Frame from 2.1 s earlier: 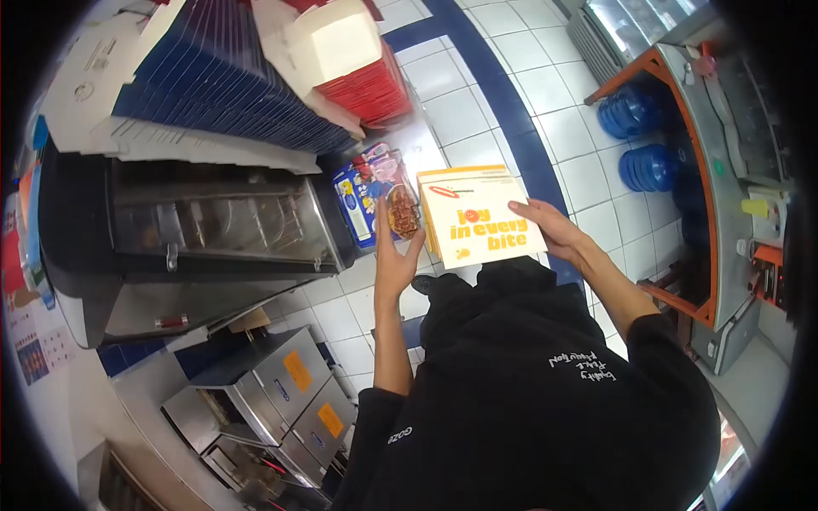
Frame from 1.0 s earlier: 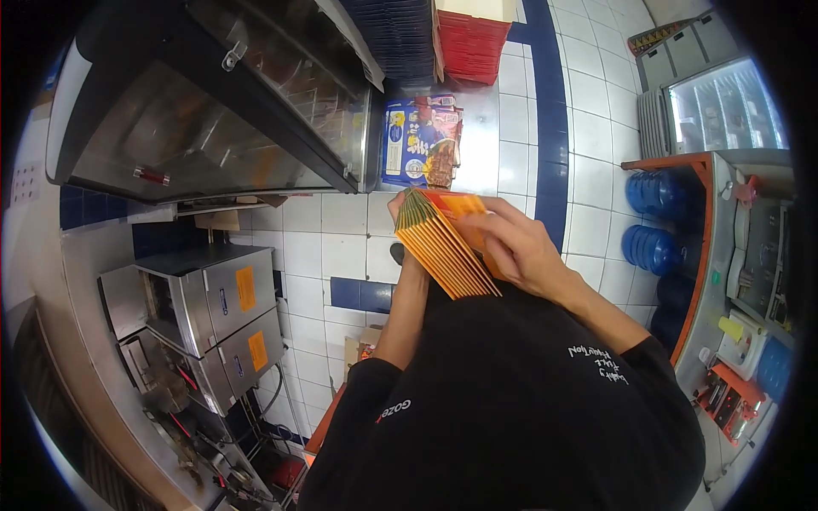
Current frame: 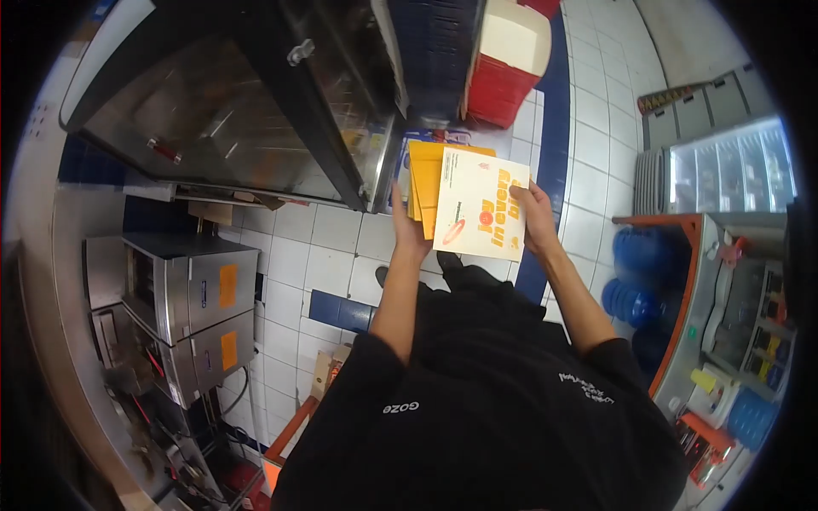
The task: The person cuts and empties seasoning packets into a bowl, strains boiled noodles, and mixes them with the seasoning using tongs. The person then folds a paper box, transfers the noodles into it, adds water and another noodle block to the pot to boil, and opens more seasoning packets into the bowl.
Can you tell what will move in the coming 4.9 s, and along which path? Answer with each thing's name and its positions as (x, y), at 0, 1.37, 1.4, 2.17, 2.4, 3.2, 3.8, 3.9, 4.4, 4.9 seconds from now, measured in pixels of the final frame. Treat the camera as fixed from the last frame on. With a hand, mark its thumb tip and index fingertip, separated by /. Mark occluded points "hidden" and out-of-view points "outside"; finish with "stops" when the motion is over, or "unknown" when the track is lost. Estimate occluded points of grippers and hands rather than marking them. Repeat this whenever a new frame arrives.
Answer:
white and yellow printed paper food box: (483, 204) (212, 434) (209, 435) (184, 439) (185, 439) (180, 457) (197, 481) (199, 484) (209, 494) (219, 505)
flat yellow paper box: (419, 181) hidden hidden hidden hidden hidden (190, 451) (189, 450) stops
flat yellow paper box: (431, 192) hidden hidden hidden hidden hidden hidden hidden (209, 470) (210, 465)
red-handled fryer basket with nuggets: hidden (136, 359) (136, 358) (113, 367) (108, 372) (119, 427) hidden hidden hidden hidden
left hand: (394, 183)/(429, 174) (210, 441)/(215, 446) (208, 441)/(212, 447) (180, 444)/(184, 443) (181, 444)/(186, 444) (179, 461)/(183, 462) (199, 487)/(202, 488) (200, 490)/(203, 491) (208, 498)/(211, 495) (216, 507)/(217, 505)
right hand: (511, 189)/(501, 183) (156, 368)/(158, 365) (156, 370)/(159, 367) (132, 383)/(136, 382) (124, 386)/(127, 385) (157, 454)/(155, 447) (178, 456)/(180, 453) (177, 455)/(176, 450) (193, 474)/(196, 473) (195, 471)/(199, 470)

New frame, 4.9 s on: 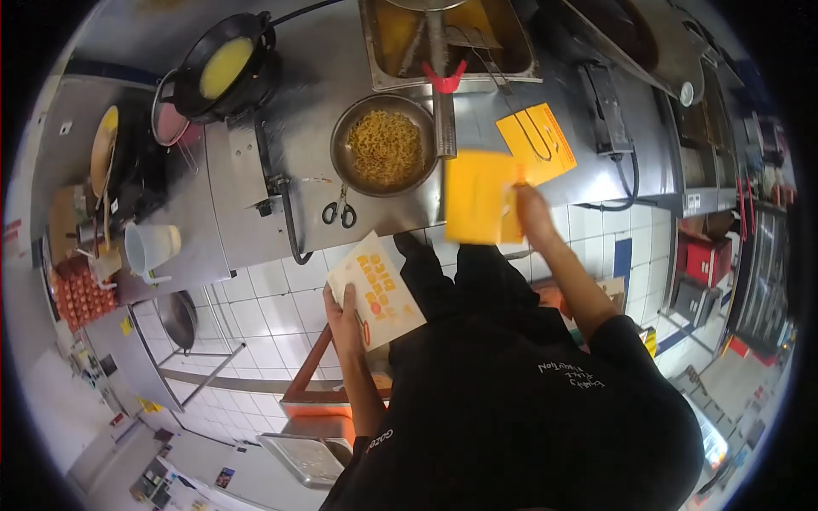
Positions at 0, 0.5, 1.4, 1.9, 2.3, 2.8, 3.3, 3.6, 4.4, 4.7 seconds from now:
white and yellow printed paper food box: (376, 291) (489, 235) (516, 250) (551, 254) (528, 232) (500, 261) (431, 280) (399, 297) (363, 277) (350, 271)
flat yellow paper box: (484, 198) (542, 120) stops
left hand: (349, 285)/(341, 274) (445, 217)/(443, 202) (479, 243)/(491, 235) (538, 257)/(522, 256) (514, 234)/(507, 200) (486, 280)/(438, 256) (381, 285)/(385, 261) (344, 292)/(357, 278) (329, 281)/(319, 258) (341, 294)/(314, 253)
right hand: (517, 187)/(507, 191) (521, 225)/(512, 213) (529, 282)/(536, 243) (566, 223)/(576, 196) (565, 235)/(561, 209) (551, 265)/(533, 230) (486, 275)/(470, 240) (448, 286)/(430, 278) (403, 271)/(401, 254) (395, 264)/(395, 231)

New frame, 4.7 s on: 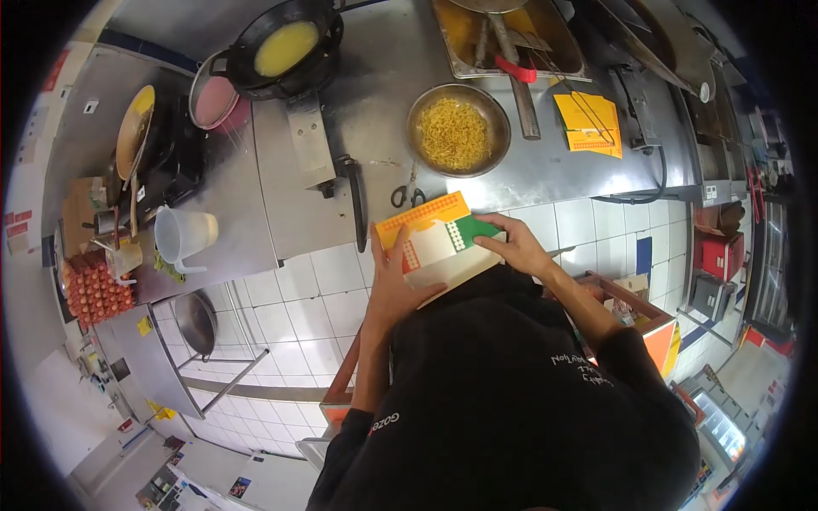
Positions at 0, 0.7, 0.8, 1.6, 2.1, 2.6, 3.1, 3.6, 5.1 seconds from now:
white and yellow printed paper food box: (437, 247) (404, 258) (406, 261) (414, 166) (410, 174) (417, 172) (417, 179) (467, 193) (554, 164)
steel mixing bowl: (458, 130) (446, 142) (435, 146) (459, 148) (437, 148) (445, 120) (422, 89) (387, 80) (384, 69)
cooked yellow noodles: (452, 134) (445, 145) (434, 147) (457, 153) (432, 171) (433, 155) (442, 170) (486, 197) (567, 180)
left hand: (429, 270)/(403, 226) (384, 278)/(369, 265) (386, 283)/(374, 269) (423, 192)/(394, 176) (434, 190)/(408, 185) (457, 195)/(457, 204) (437, 207)/(450, 209) (454, 225)/(462, 232) (616, 363)/(617, 355)
right hand: (480, 240)/(477, 209) (483, 164)/(478, 162) (477, 167)/(473, 164) (486, 183)/(491, 175) (480, 190)/(483, 186) (485, 175)/(493, 176) (448, 128)/(465, 137) (424, 112)/(432, 113) (614, 371)/(622, 368)

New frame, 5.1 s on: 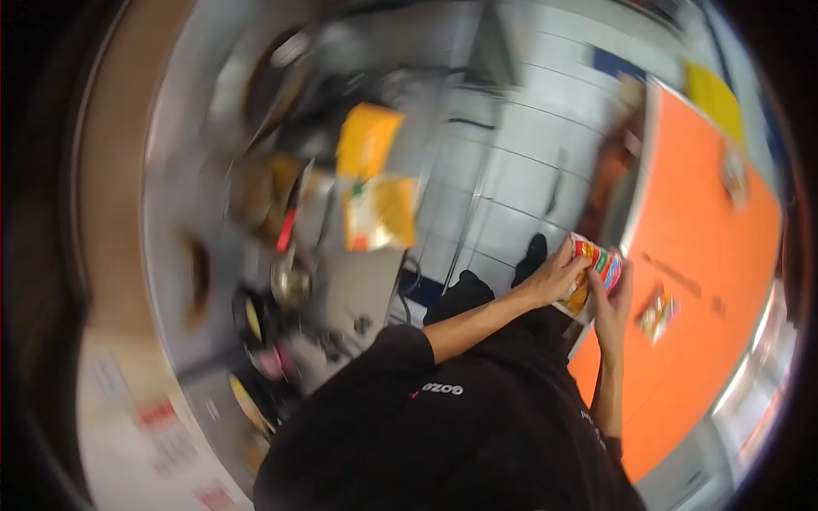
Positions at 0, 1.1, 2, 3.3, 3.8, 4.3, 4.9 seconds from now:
instant noodle packet: (592, 268) (345, 384) (335, 376) stops
translucent plastic measuring jug: (312, 426) (312, 426) (305, 421) (253, 389) (253, 386) (249, 373) (247, 365)
left hand: (588, 262)/(589, 248) (302, 396)/(306, 392) (304, 438)/(314, 438) (240, 408)/(251, 414) (238, 401)/(249, 410) (228, 376)/(235, 381) (226, 362)/(224, 367)
right hand: (591, 274)/(614, 249) (303, 396)/(302, 396) (333, 362)/(335, 368) (330, 360)/(336, 364) (331, 361)/(337, 361) (335, 362)/(340, 357) (341, 375)/(345, 367)

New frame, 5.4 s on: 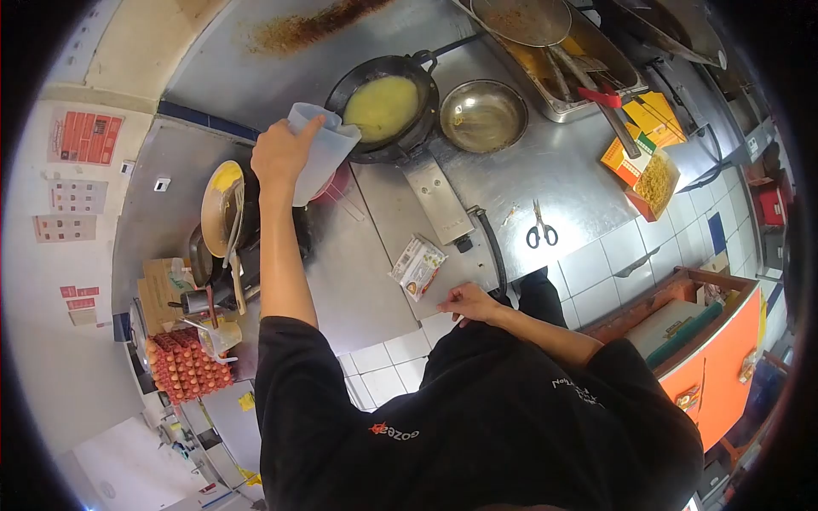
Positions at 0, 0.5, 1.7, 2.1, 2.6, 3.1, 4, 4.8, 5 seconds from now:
instant noodle packet: (418, 266) (418, 266) (398, 277) (416, 309) (427, 333) (459, 327) (597, 330) (541, 282) (508, 278)
translucent plastic measuring jug: (316, 153) (301, 127) (310, 305) (305, 299) stops
dry instant noodle block: hidden hidden hidden hidden hidden hidden hidden (548, 281) (512, 263)
left hand: (325, 119)/(283, 127) (338, 115)/(300, 116) (314, 334)/(326, 335) (383, 311)/(378, 300) (415, 313)/(407, 292) (460, 316)/(448, 291) (588, 322)/(587, 320) (522, 298)/(523, 294) (492, 282)/(490, 278)
right hand: (438, 307)/(445, 310) (438, 309)/(444, 315) (393, 300)/(377, 265) (397, 295)/(394, 293) (432, 318)/(423, 312) (469, 327)/(467, 320) (636, 333)/(635, 324) (565, 259)/(564, 256) (517, 265)/(528, 260)

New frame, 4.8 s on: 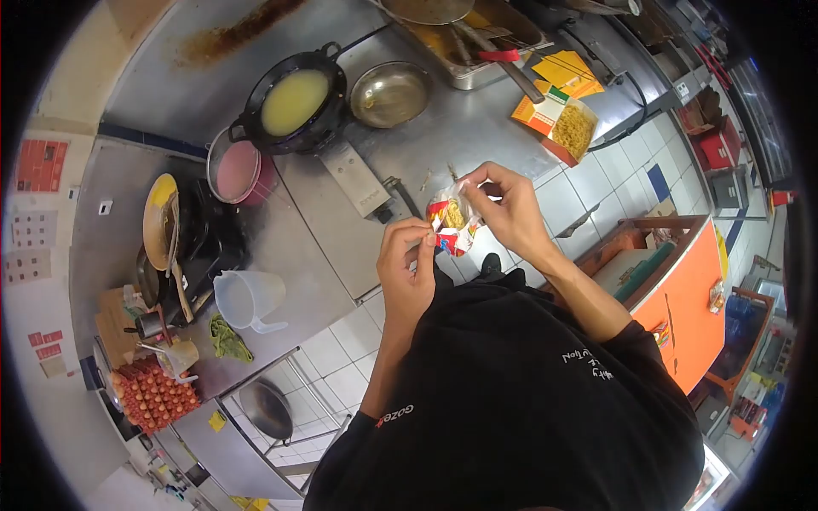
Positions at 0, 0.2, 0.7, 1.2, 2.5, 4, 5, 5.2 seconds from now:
instant noodle packet: (452, 224) (414, 226) (358, 220) (346, 220) (271, 150) (292, 204) hidden hidden
dry instant noodle block: (452, 215) (413, 205) (357, 214) (345, 219) (240, 130) (230, 149) hidden hidden
left hand: (429, 236)/(429, 231) (397, 226)/(395, 223) (350, 228)/(342, 228) (346, 236)/(324, 220) (298, 161)/(244, 146) (305, 204)/(278, 190) (434, 287)/(431, 260) (473, 289)/(475, 264)
right hand: (464, 190)/(465, 189) (419, 206)/(430, 200) (365, 205)/(371, 200) (351, 201)/(357, 195) (242, 140)/(272, 126) (238, 199)/(229, 197) (632, 327)/(637, 330) (659, 335)/(662, 345)

